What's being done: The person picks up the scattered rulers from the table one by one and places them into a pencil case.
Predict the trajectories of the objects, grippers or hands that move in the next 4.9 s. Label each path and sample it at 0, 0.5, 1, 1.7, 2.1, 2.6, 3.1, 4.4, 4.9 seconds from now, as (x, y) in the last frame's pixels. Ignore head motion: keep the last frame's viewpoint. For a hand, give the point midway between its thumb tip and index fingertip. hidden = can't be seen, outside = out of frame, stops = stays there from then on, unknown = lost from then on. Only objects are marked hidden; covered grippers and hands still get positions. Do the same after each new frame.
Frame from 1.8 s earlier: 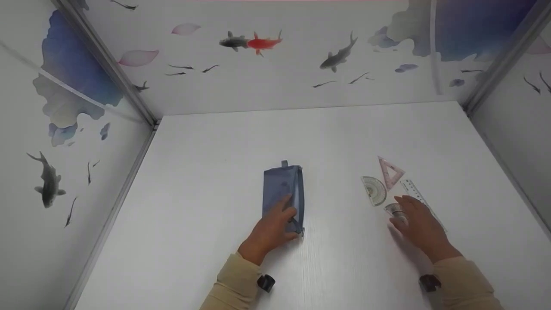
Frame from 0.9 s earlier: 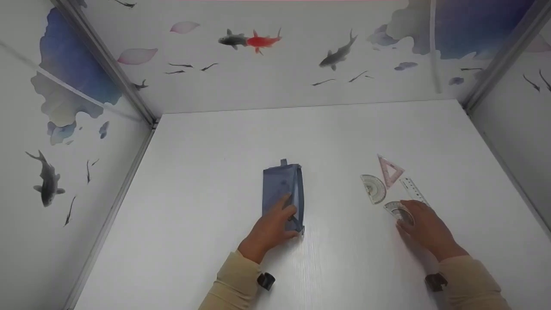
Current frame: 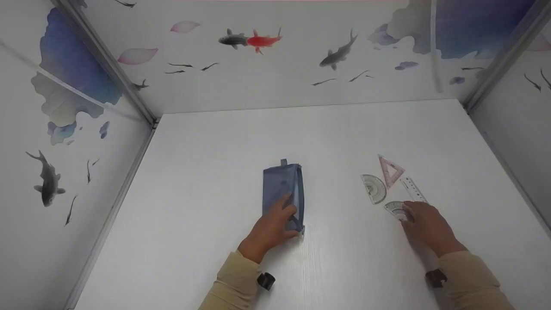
clear plastic protractor: (399, 212) (399, 211) (397, 212) (392, 213) (391, 213) (388, 214) (383, 215) (360, 200) (349, 196)
right hand: (405, 213) (407, 213) (403, 215) (401, 216) (400, 215) (400, 212) (396, 210) (373, 195) (362, 192)

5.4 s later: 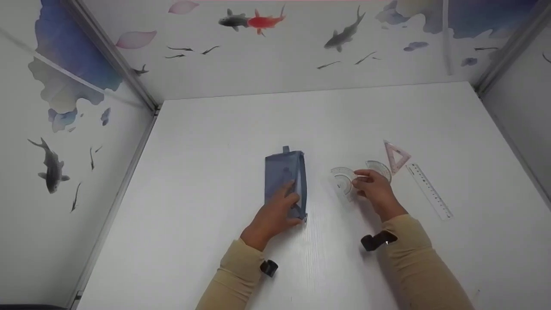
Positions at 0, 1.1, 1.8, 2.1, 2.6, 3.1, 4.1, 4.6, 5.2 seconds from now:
clear plastic protractor: (344, 182) (323, 183) (314, 185) (311, 186) (309, 186) (306, 187) hidden hidden hidden
right hand: (357, 179) (338, 180) (326, 180) (322, 181) (316, 181) (312, 182) (309, 184) (313, 181) (325, 178)

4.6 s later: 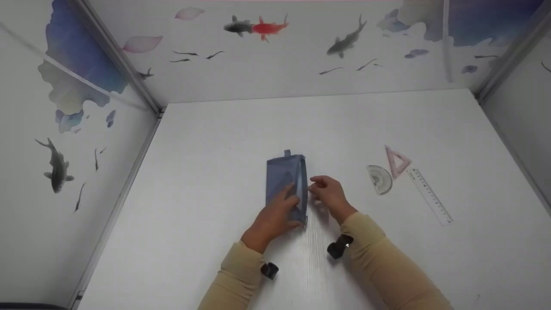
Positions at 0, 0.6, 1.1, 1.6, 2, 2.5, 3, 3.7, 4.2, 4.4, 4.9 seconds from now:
right hand: (314, 184) (326, 182) (333, 180) (337, 179) (346, 179) (359, 177) (381, 175) (408, 180) (418, 186) (422, 188) (428, 193)

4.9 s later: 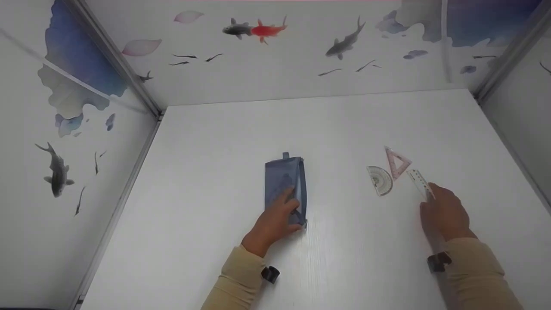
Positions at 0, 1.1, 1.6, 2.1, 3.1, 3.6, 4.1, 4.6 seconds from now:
clear straight ruler: (421, 185) (422, 190) (424, 189) (428, 191) (433, 192) (431, 192) (433, 193) (428, 191)
right hand: (429, 194) (439, 200) (441, 202) (442, 205) (439, 206) (441, 205) (438, 202) (434, 196)

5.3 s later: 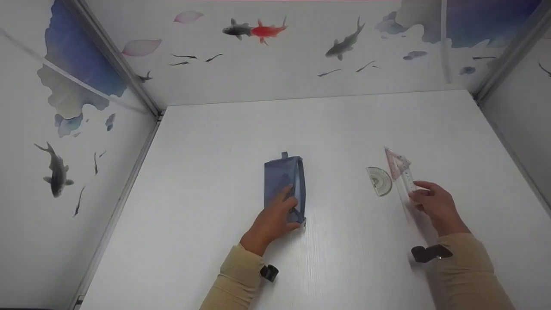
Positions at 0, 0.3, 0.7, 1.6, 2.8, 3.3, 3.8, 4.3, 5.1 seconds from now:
clear straight ruler: (409, 183) (398, 183) (381, 180) (353, 181) (320, 185) (312, 187) (306, 189) (303, 191) (301, 192)
right hand: (414, 188) (404, 188) (388, 188) (361, 188) (328, 192) (320, 191) (313, 191) (310, 190) (307, 190)

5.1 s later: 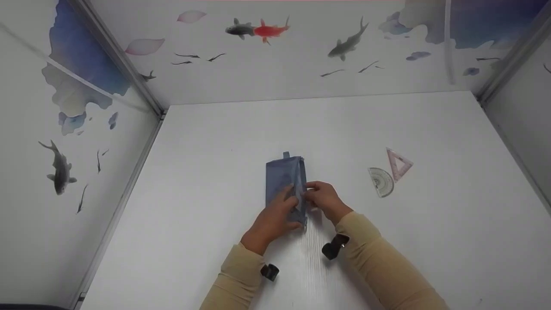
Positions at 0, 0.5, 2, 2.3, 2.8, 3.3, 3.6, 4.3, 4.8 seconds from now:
right hand: (308, 190) (308, 190) (323, 185) (328, 184) (336, 182) (343, 181) (348, 182) (363, 181) (372, 179)

